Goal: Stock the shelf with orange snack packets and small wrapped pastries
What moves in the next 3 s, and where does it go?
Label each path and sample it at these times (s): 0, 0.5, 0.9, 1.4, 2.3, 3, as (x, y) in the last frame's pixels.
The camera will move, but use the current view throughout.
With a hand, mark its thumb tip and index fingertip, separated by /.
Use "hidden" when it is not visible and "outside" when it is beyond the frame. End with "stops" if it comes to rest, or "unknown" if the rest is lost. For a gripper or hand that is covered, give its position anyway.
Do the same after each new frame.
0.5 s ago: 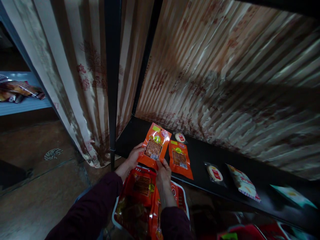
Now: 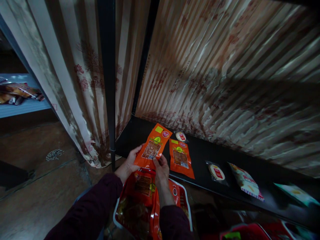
orange snack packet: (154, 147) (151, 145) (155, 147) (157, 146) (157, 145) (147, 141)
right hand: (154, 157)/(158, 153) (151, 156)/(158, 151) (157, 154)/(153, 150) (153, 157)/(149, 151) (155, 152)/(154, 150) unknown

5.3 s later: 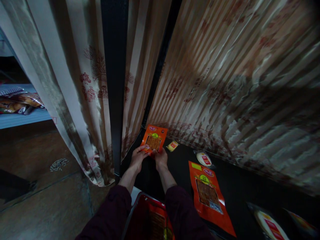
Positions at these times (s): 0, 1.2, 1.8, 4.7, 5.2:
orange snack packet: (209, 195) (209, 195) (209, 195) (178, 199) (179, 206)
left hand: (146, 150)/(146, 147) (145, 150)/(144, 144) (143, 151)/(143, 143) (173, 217)/(177, 204) (171, 218)/(177, 203)

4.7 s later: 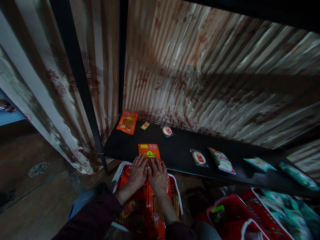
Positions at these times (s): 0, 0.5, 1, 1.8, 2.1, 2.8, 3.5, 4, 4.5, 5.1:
orange snack packet: (150, 158) (151, 162) (150, 162) (143, 169) (145, 168) (148, 167) (151, 163) (148, 160) (143, 156) (145, 153)
left hand: (145, 166)/(148, 159) (144, 168)/(148, 159) (148, 168)/(149, 159) (146, 163)/(148, 161) (144, 161)/(151, 163) (145, 158)/(151, 163) (144, 162)/(146, 157) (142, 159)/(143, 155) (138, 155)/(139, 151) (136, 153)/(136, 147)
right hand: (150, 167)/(151, 159) (159, 169)/(162, 167) (161, 165)/(155, 162) (146, 174)/(147, 166) (151, 175)/(153, 170) (153, 177)/(154, 173) (156, 173)/(159, 165) (153, 169)/(155, 166) (147, 167)/(149, 163) (149, 166)/(150, 161)

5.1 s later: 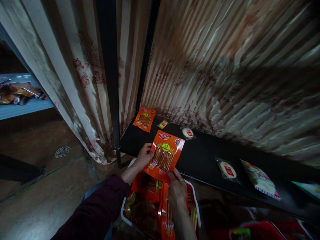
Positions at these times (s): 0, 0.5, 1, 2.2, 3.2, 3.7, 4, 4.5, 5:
orange snack packet: (164, 156) (162, 154) (162, 152) (153, 145) (147, 137) (145, 132) (146, 130) (146, 126) (145, 124)
left hand: (154, 154)/(154, 147) (152, 152)/(152, 146) (151, 150)/(151, 142) (144, 147)/(145, 142) (138, 141)/(139, 139) (138, 137)/(138, 135) (138, 135)/(139, 133) (138, 130)/(140, 127) (139, 130)/(140, 124)
right hand: (167, 171)/(168, 165) (166, 168)/(167, 161) (166, 167)/(167, 160) (157, 156)/(159, 150) (151, 147)/(153, 141) (150, 142)/(151, 137) (150, 140)/(151, 134) (149, 135)/(151, 130) (149, 132)/(151, 128)

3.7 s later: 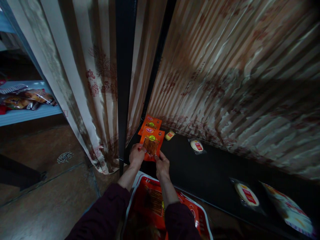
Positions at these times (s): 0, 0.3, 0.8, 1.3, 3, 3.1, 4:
orange snack packet: (150, 143) (151, 141) (151, 136) (151, 135) stops
left hand: (142, 148)/(143, 146) (143, 146)/(144, 144) (143, 141)/(145, 137) (144, 140)/(145, 133) (143, 143)/(146, 136) stops
right hand: (155, 155)/(157, 149) (155, 152)/(156, 146) (154, 146)/(156, 140) (154, 143)/(156, 139) (156, 139)/(156, 139) stops

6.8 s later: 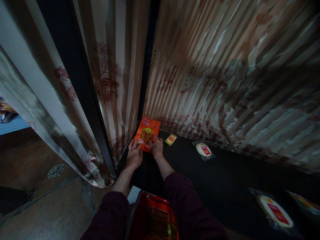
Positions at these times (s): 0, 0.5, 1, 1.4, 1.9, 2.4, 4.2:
left hand: (140, 151)/(141, 144) (140, 151)/(142, 145) (145, 153)/(149, 150) (150, 163)/(154, 161) (155, 181)/(160, 177) (156, 216)/(162, 198) outside
right hand: (152, 141)/(153, 136) (152, 141)/(155, 134) (152, 150)/(150, 146) (157, 163)/(152, 160) (163, 181)/(156, 177) (167, 218)/(160, 197) outside

